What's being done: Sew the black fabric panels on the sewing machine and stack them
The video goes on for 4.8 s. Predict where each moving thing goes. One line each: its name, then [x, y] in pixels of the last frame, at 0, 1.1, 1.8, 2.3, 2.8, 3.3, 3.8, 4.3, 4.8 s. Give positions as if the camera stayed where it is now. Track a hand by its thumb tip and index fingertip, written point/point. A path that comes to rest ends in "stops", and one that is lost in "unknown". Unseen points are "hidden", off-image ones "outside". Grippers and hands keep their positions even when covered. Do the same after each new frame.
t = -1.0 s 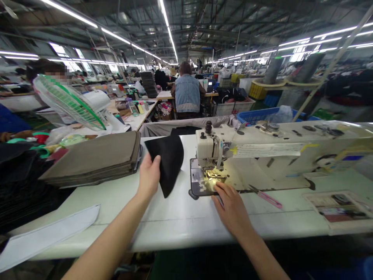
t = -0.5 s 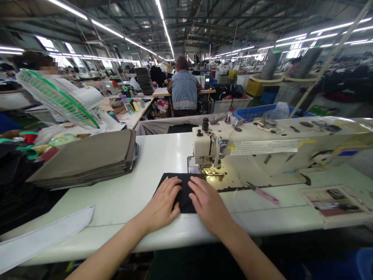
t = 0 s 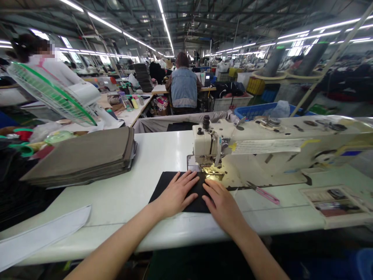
black fabric panel with olive backing: [179, 191] [178, 181] [176, 160] [175, 160] [173, 159] hidden hidden hidden hidden
black fabric panel with olive backing: [86, 151] [86, 151] [86, 151] [86, 151] [86, 151] [79, 154] [77, 153] [184, 200] [186, 198]
left hand: [198, 195]/[202, 179] [197, 215]/[206, 200] [194, 179]/[200, 171] [194, 181]/[200, 171] [188, 180]/[184, 171] [112, 162]/[116, 166] [99, 149]/[97, 152] [182, 265]/[188, 268] [167, 182]/[162, 189]
right hand: [206, 195]/[201, 185] [210, 203]/[205, 197] [206, 186]/[203, 182] [208, 192]/[204, 182] [206, 196]/[205, 185] [206, 198]/[205, 185] [206, 197]/[205, 186] [219, 237]/[197, 216] [205, 189]/[205, 176]

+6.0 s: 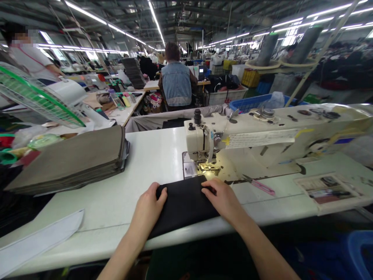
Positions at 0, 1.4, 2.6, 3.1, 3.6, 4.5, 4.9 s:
black fabric panel with olive backing: [184, 204] [184, 206] [175, 190] [175, 188] [173, 186] [168, 158] [168, 157]
left hand: [164, 189]/[161, 195] [160, 195]/[164, 189] [193, 198]/[194, 175] [193, 197]/[194, 174] [192, 213]/[204, 198] [189, 175]/[195, 166] [189, 175]/[195, 167]
right hand: [205, 189]/[201, 187] [206, 190]/[201, 188] [199, 190]/[195, 181] [199, 189]/[196, 180] [206, 208]/[200, 196] [201, 183]/[200, 177] [203, 189]/[201, 180]

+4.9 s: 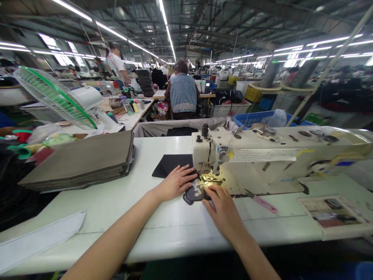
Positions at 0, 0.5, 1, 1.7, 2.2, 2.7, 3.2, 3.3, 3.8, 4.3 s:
black fabric panel with olive backing: [174, 165] [171, 171] [176, 181] [177, 199] [177, 196] [177, 192] [176, 172] [176, 169] [174, 165] [172, 166]
left hand: [192, 184]/[198, 176] [181, 185]/[185, 174] [160, 176]/[162, 157] [196, 205]/[201, 186] [196, 201]/[200, 183] [193, 222]/[207, 210] [191, 193]/[201, 187] [191, 189]/[201, 183] [191, 183]/[198, 176] [190, 184]/[197, 176]
right hand: [205, 200]/[203, 190] [209, 201]/[207, 196] [209, 201]/[208, 197] [204, 204]/[199, 195] [204, 199]/[199, 191] [208, 218]/[202, 209] [203, 191]/[200, 188] [203, 189]/[201, 186] [205, 200]/[202, 190] [206, 201]/[202, 192]

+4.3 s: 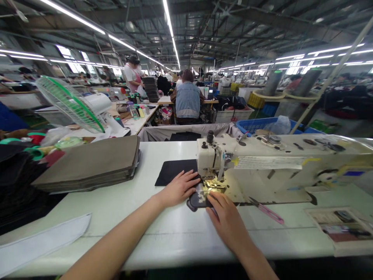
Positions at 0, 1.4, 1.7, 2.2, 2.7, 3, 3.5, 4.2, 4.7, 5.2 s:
black fabric panel with olive backing: [94, 159] [89, 160] [148, 179] [186, 221] [186, 218] [185, 219] [186, 218] [186, 221] [186, 222] [189, 221]
left hand: [194, 190]/[201, 182] [105, 155]/[109, 159] [163, 209]/[164, 212] [163, 225]/[159, 229] [167, 204]/[162, 209] [166, 204]/[162, 210] [166, 204]/[163, 208] [162, 204]/[160, 210] [163, 205]/[167, 197] [184, 224]/[180, 200]
right hand: [210, 208]/[206, 198] [212, 213]/[211, 203] [197, 232]/[193, 207] [217, 235]/[215, 241] [210, 214]/[207, 211] [208, 210]/[204, 208] [210, 210]/[205, 207] [209, 210]/[205, 209] [209, 211]/[201, 207] [205, 219]/[200, 205]

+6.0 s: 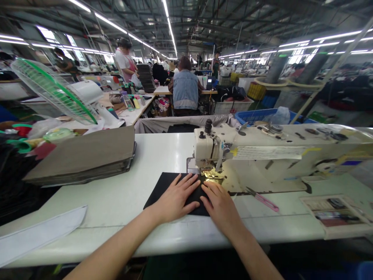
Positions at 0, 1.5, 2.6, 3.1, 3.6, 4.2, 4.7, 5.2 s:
black fabric panel with olive backing: [178, 194] [175, 163] [168, 169] [176, 188] [178, 198] [179, 192] [178, 189] [177, 167]
left hand: [198, 205]/[202, 182] [193, 181]/[200, 174] [176, 178]/[183, 173] [165, 193]/[179, 182] [196, 203]/[202, 185] [199, 199]/[204, 182] [196, 218]/[209, 207] [195, 193]/[202, 186]
right hand: [204, 196]/[199, 186] [204, 188]/[200, 185] [211, 204]/[207, 197] [210, 200]/[205, 196] [203, 203]/[200, 192] [205, 198]/[201, 189] [209, 214]/[203, 204] [204, 190]/[201, 185]

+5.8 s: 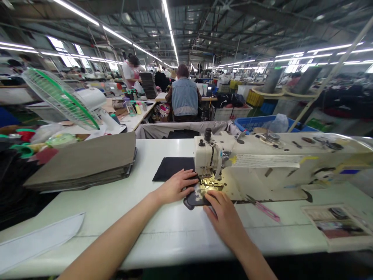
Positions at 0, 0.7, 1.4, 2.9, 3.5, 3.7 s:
black fabric panel with olive backing: [175, 168] [168, 172] hidden hidden hidden hidden
black fabric panel with olive backing: [89, 156] [89, 156] [88, 161] [189, 214] [189, 212] [192, 217]
left hand: [194, 189]/[200, 182] [189, 190]/[192, 182] [119, 166]/[122, 172] [166, 202]/[162, 208] [173, 202]/[166, 215] [176, 203]/[172, 211]
right hand: [207, 206]/[204, 195] [207, 207]/[204, 197] [205, 211]/[204, 200] [213, 217]/[208, 210] [214, 209]/[216, 193] [217, 209]/[216, 199]

